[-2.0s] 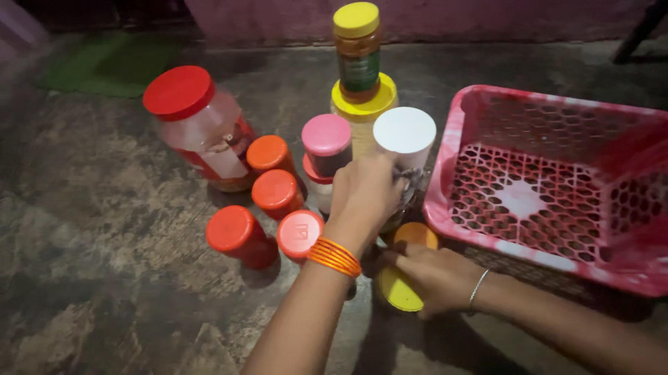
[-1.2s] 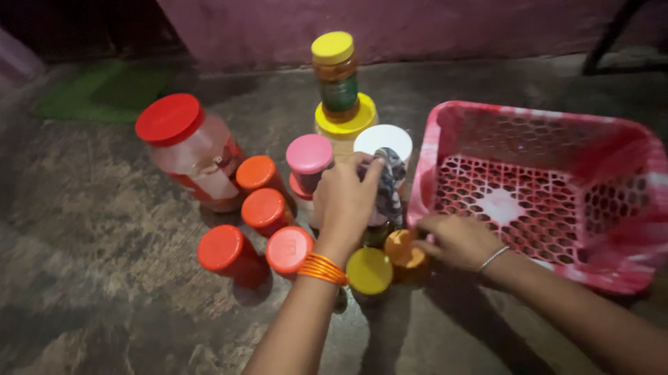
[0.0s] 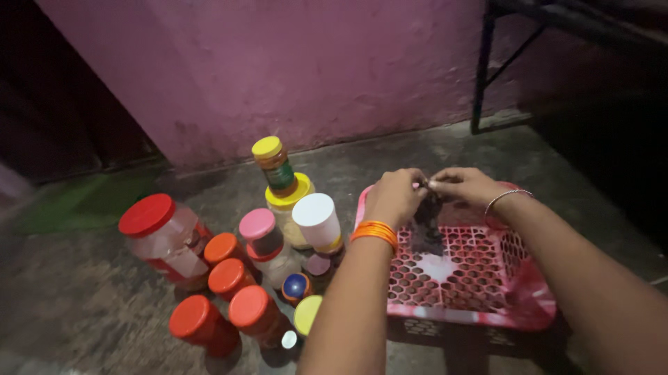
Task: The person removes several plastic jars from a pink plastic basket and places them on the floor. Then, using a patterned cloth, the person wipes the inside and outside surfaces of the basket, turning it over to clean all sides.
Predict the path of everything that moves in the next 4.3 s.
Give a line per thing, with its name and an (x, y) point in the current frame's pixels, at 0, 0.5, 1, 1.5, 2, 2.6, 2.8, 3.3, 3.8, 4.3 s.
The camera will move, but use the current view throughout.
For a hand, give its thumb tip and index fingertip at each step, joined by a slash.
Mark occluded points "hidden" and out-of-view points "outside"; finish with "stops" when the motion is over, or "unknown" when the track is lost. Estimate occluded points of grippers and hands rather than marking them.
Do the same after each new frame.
pink plastic basket: (454, 260) (454, 260) (454, 260) (447, 258) (453, 272) (429, 287) (430, 282) (433, 285) (432, 282) (424, 258)
black-and-white patterned cloth: (427, 217) (434, 211) (467, 245) (436, 164) (433, 182) (423, 200) (393, 192) (364, 224) (452, 219) (499, 209)
left hand: (430, 189)/(424, 183) (398, 210)/(392, 211) (388, 224)/(384, 224) (373, 215)/(355, 194) (366, 235)/(351, 216) (348, 251)/(329, 235) (346, 245)/(328, 227) (343, 243)/(327, 225) (345, 239)/(329, 222) (343, 231)/(325, 218)
right hand: (433, 186)/(430, 181) (457, 180)/(452, 196) (475, 224)/(478, 225) (436, 164)/(442, 167) (446, 164)/(448, 166) (430, 179)/(429, 182) (393, 188)/(394, 188) (371, 224)/(367, 217) (467, 213)/(461, 208) (502, 210)/(512, 203)

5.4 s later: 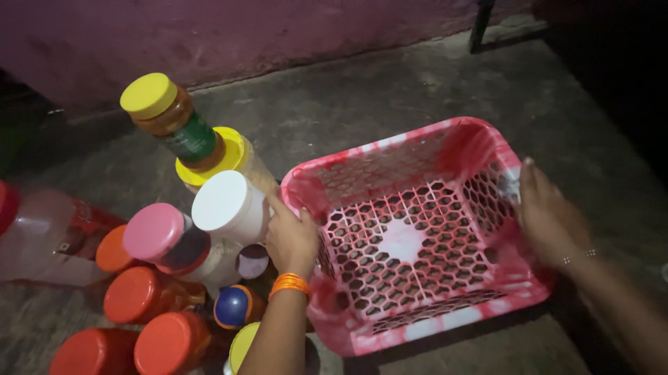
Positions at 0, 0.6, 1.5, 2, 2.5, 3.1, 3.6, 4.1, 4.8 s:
pink plastic basket: (412, 235) (426, 236) (420, 235) (420, 235) (416, 230) (418, 232) (415, 237) (419, 229) (430, 232)
black-and-white patterned cloth: (511, 185) (453, 290) (396, 291) (402, 292) (517, 272) (465, 284) (397, 305) (367, 323) (306, 303)
left hand: (304, 207)/(273, 189) (310, 208)/(280, 189) (385, 255)/(383, 228) (394, 305)/(384, 294) (530, 298)/(528, 273) (464, 322)/(463, 312) (410, 353)/(419, 317) (344, 369)/(351, 333) (273, 346)/(268, 294)
right hand: (519, 202)/(531, 159) (431, 327)/(414, 302) (426, 346)/(412, 312) (528, 319)/(527, 285) (561, 270)/(556, 257) (549, 275)/(556, 258) (462, 310)/(470, 280) (443, 332)/(439, 302) (442, 327)/(433, 291)

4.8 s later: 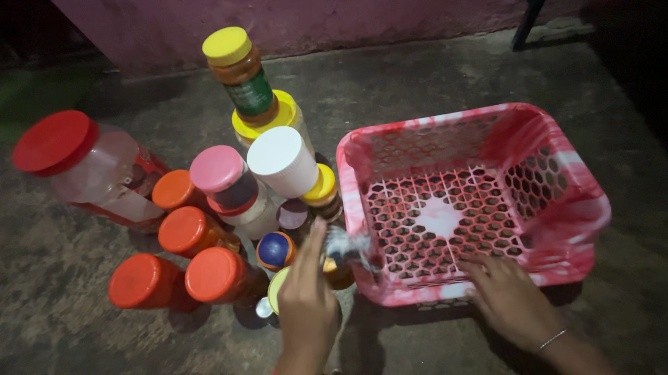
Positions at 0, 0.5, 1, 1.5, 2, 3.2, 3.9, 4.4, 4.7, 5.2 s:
pink plastic basket: (464, 206) (468, 208) (471, 207) (472, 213) (477, 233) (460, 206) (458, 207) (471, 213) stops
black-and-white patterned cloth: (349, 248) (365, 244) (355, 148) (382, 243) (383, 237) (421, 233) (465, 184) (451, 215) (418, 228) (466, 198)
left hand: (315, 281)/(317, 234) (366, 288)/(383, 257) (360, 166)/(366, 146) (397, 274)/(388, 263) (401, 271)/(396, 267) (389, 213)/(376, 195) (385, 216)/(377, 197) stops
right hand: (466, 294)/(460, 261) (450, 308)/(433, 270) (412, 312)/(394, 277) (418, 315)/(416, 293) (425, 320)/(419, 292) (428, 261)/(425, 210) (492, 200)/(480, 176) (449, 236)/(453, 207) (445, 249)/(426, 234) (473, 218)/(484, 192)

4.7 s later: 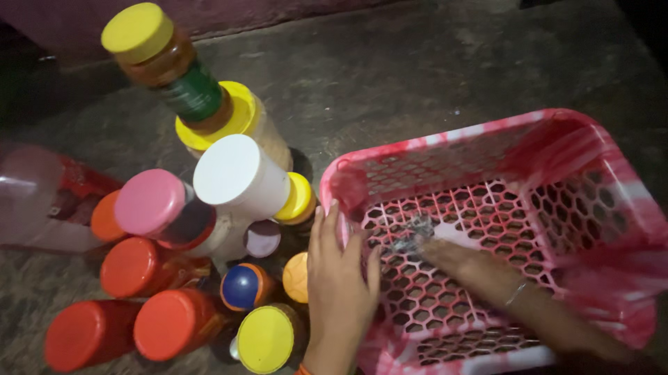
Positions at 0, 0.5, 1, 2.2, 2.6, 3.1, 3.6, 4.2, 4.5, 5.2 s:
black-and-white patterned cloth: (415, 237) (471, 202) (448, 210) (398, 288) (509, 294) (465, 320) (421, 328) (425, 328) (517, 306) (428, 234)
left hand: (376, 250)/(362, 228) (372, 249)/(360, 227) (372, 249)/(365, 229) (372, 248)/(364, 232) (370, 248)/(362, 229) (367, 247)/(361, 230) (370, 245)/(364, 229) (368, 246)/(362, 229) (365, 243)/(359, 228) (441, 252)/(420, 203)
right hand: (448, 263)/(425, 244) (481, 227)/(493, 194) (455, 257)/(458, 237) (425, 318)/(413, 317) (530, 316)/(528, 305) (490, 326)/(491, 325) (447, 345)/(437, 340) (448, 360)/(424, 343) (554, 326)/(552, 326) (554, 222)/(572, 187)

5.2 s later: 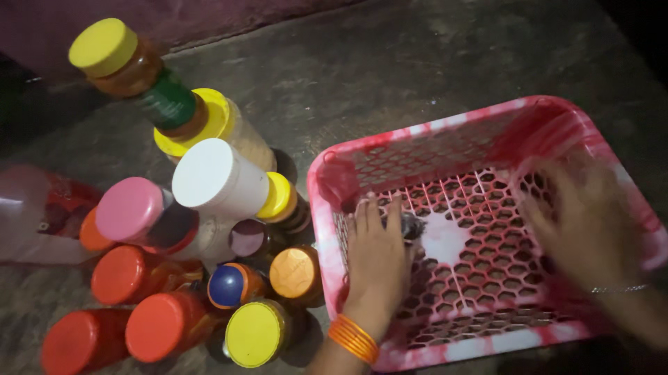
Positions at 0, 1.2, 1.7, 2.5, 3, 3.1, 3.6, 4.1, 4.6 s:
pink plastic basket: (470, 234) (460, 225) (457, 227) (456, 236) (465, 243) (481, 238) outside (525, 182) (497, 163)
black-and-white patterned cloth: (405, 225) (455, 231) (442, 205) (439, 177) (435, 210) (428, 206) (296, 155) (484, 198) (563, 238)
left hand: (418, 242)/(396, 196) (468, 266)/(467, 226) (447, 246)/(436, 212) (403, 215)/(424, 179) (430, 226)/(421, 206) (424, 212)/(405, 178) (264, 159)/(287, 152) (489, 266)/(506, 242) (518, 273)/(549, 252)
right hand: (524, 205)/(539, 170) (561, 180)/(612, 137) (561, 173)/(610, 135) (568, 178)/(605, 142) (570, 174)/(585, 155) (589, 167)/(597, 154) (652, 190)/outside (621, 282)/(633, 278) (562, 272)/(563, 255)

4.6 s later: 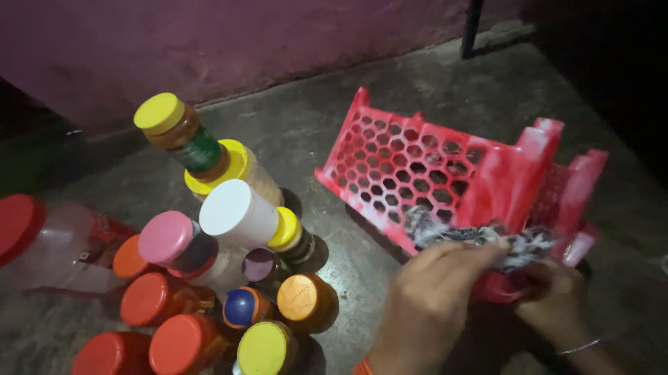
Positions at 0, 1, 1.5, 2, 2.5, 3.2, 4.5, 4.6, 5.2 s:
pink plastic basket: (454, 193) (435, 237) (432, 242) (426, 239) (422, 242) (422, 242) (423, 242) (429, 245) (432, 234)
black-and-white patterned cloth: (482, 240) (406, 224) (426, 260) (449, 254) (441, 247) (449, 252) (416, 275) (418, 275) (436, 233)
left hand: (457, 268)/(473, 249) (405, 246)/(412, 232) (434, 293)/(448, 282) (457, 306)/(467, 297) (419, 237)/(430, 221) (411, 242)/(407, 246) (385, 257)/(361, 221) (390, 270)/(374, 230) (406, 281)/(393, 243)
right hand: (516, 281)/(514, 266) (483, 347)/(478, 331) (511, 279)/(539, 252) (503, 276)/(504, 252) (466, 263)/(475, 221) (470, 249)/(470, 220) (451, 288)/(434, 263) (426, 311)/(400, 270) (423, 231)/(429, 193)

